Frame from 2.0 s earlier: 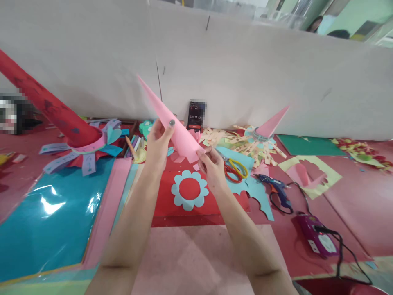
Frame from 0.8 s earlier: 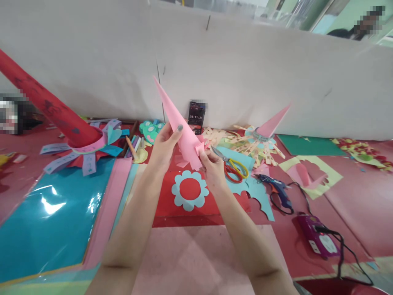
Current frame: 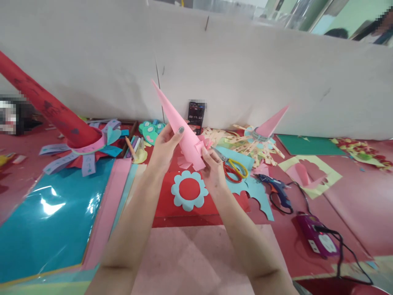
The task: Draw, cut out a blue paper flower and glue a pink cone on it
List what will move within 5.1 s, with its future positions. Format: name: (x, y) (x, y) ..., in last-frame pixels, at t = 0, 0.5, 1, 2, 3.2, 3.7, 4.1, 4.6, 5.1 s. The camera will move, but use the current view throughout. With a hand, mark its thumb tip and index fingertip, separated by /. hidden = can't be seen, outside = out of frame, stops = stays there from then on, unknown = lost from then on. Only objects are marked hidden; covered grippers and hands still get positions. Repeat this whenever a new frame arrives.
pink paper cone with tabs: (182, 133) (184, 133) (180, 134) (180, 132) (184, 134) (190, 137) (184, 165) (181, 188) (185, 189)
left hand: (184, 126)/(187, 123) (179, 124)/(184, 123) (169, 119)/(173, 121) (178, 123)/(181, 122) (187, 127)/(185, 126) (199, 142)/(192, 133) (190, 172)/(187, 160) (189, 202)/(186, 181) (189, 204)/(185, 179)
right hand: (203, 149)/(206, 162) (216, 143)/(205, 156) (207, 149)/(205, 161) (204, 150)/(203, 159) (204, 148)/(204, 160) (220, 140)/(210, 153) (201, 175)/(201, 168) (211, 188)/(208, 187) (205, 193)/(203, 191)

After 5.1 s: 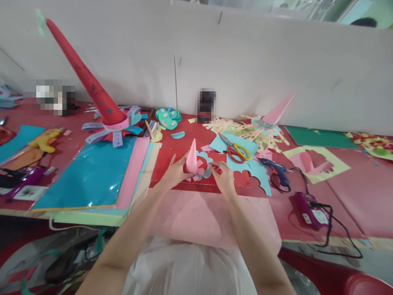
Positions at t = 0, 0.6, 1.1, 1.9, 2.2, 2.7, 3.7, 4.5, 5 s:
pink paper cone with tabs: (192, 161) (200, 170) (195, 175) (195, 175) (197, 176) (197, 175) (187, 159) (189, 161) (195, 167)
blue paper flower ring: (202, 166) (202, 166) (202, 166) (202, 166) (202, 166) (202, 166) (198, 170) (207, 156) (244, 149)
left hand: (195, 174)/(193, 154) (201, 178)/(203, 158) (194, 165)/(195, 158) (192, 164)/(189, 168) (192, 165)/(190, 166) (191, 166)/(191, 161) (180, 157)/(178, 149) (180, 157)/(178, 148) (188, 163)/(188, 152)
right hand: (209, 165)/(208, 165) (210, 163)/(207, 167) (210, 163)/(208, 168) (207, 166)/(205, 174) (204, 169)/(203, 173) (202, 170)/(204, 175) (211, 162)/(213, 161) (214, 157)/(217, 155) (257, 153)/(273, 140)

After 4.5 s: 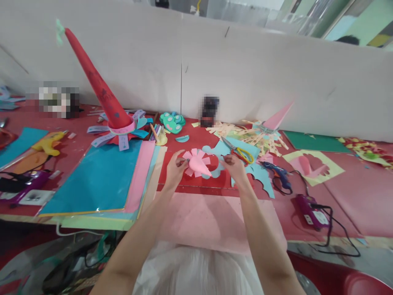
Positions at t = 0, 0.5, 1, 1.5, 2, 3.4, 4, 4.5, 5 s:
pink paper cone with tabs: (197, 164) (203, 170) (205, 161) (203, 164) stops
blue paper flower ring: (213, 160) (256, 154) (211, 157) (203, 170) (203, 172) (203, 175) stops
left hand: (189, 161)/(185, 151) (195, 166)/(194, 156) (188, 159)/(190, 156) (191, 165)/(191, 158) (191, 165)/(194, 161) (200, 176)/(198, 162) stops
right hand: (220, 160)/(223, 158) (268, 157)/(282, 145) (227, 157)/(231, 150) (215, 168)/(216, 162) (217, 168)/(215, 167) (210, 172)/(206, 162) stops

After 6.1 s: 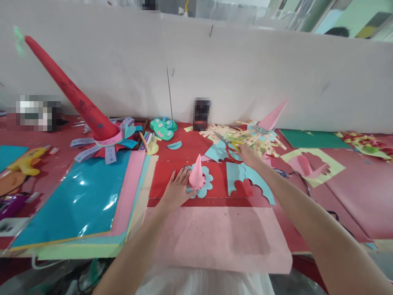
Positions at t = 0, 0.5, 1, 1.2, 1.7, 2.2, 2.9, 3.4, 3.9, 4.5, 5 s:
pink paper cone with tabs: (196, 175) (196, 175) (196, 175) (198, 173) (207, 179) (207, 174) stops
blue paper flower ring: (199, 181) (199, 181) (199, 181) (199, 181) (208, 187) (208, 182) (205, 180) (208, 181) stops
blue hot glue gun: (280, 173) (280, 173) (280, 173) (280, 173) (280, 173) (280, 173) (280, 173) (279, 173) (287, 169) (285, 170) (283, 171)
left hand: (195, 189)/(191, 171) (196, 184)/(189, 165) (202, 160)/(204, 148) (205, 157)/(207, 157) (214, 158)/(210, 159) (215, 159)/(211, 161) (203, 181)/(202, 167) (208, 186)/(206, 173) (207, 188)/(205, 166) (206, 191)/(202, 166) (211, 185)/(205, 160)
right hand: (235, 152)/(236, 148) (225, 152)/(221, 150) (251, 185)/(246, 182) (266, 198)/(261, 194) (276, 204)/(270, 200) (282, 201)/(277, 197) (295, 187)/(293, 186) (279, 176)/(286, 179) (287, 172)/(291, 175) unknown

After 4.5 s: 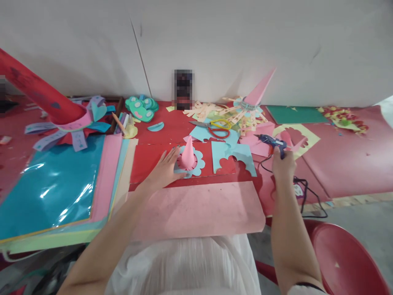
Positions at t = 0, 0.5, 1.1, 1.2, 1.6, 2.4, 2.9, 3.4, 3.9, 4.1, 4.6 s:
pink paper cone with tabs: (189, 156) (189, 156) (189, 156) (189, 156) (187, 152) (178, 153) stops
blue paper flower ring: (190, 162) (190, 162) (190, 162) (190, 162) (189, 161) (181, 164) (178, 161) (178, 158) stops
blue hot glue gun: (265, 146) (262, 147) (229, 157) (229, 157) (227, 157) (221, 158) (222, 159) (213, 164) (204, 165) stops
left hand: (188, 173)/(183, 147) (191, 166)/(183, 140) (198, 177)/(199, 176) (196, 175)/(197, 176) (187, 166)/(184, 163) (180, 147)/(174, 135) (179, 177)/(182, 173) (175, 170)/(177, 170) stops

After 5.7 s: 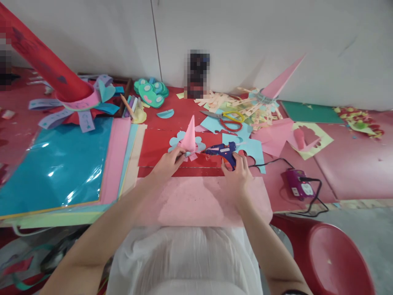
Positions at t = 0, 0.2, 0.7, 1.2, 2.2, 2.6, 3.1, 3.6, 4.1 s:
blue paper flower ring: (187, 144) (187, 144) (187, 144) (187, 144) (188, 149) (188, 150) (190, 150) stops
blue hot glue gun: (223, 151) (222, 151) (222, 149) (222, 147) (252, 146) (254, 151) stops
left hand: (183, 156)/(185, 155) (183, 156)/(185, 155) (183, 156)/(185, 155) (183, 156)/(185, 155) (184, 155)/(185, 156) (184, 154)/(181, 139) (194, 154)/(188, 135) (191, 149)/(189, 136) (193, 156)/(185, 135)
right hand: (226, 161)/(231, 153) (226, 160)/(230, 153) (227, 160)/(229, 152) (227, 158)/(229, 149) (247, 150)/(259, 151) (227, 142)/(225, 144) (200, 141)/(202, 141) (199, 144)/(199, 141) (199, 144)/(200, 142)

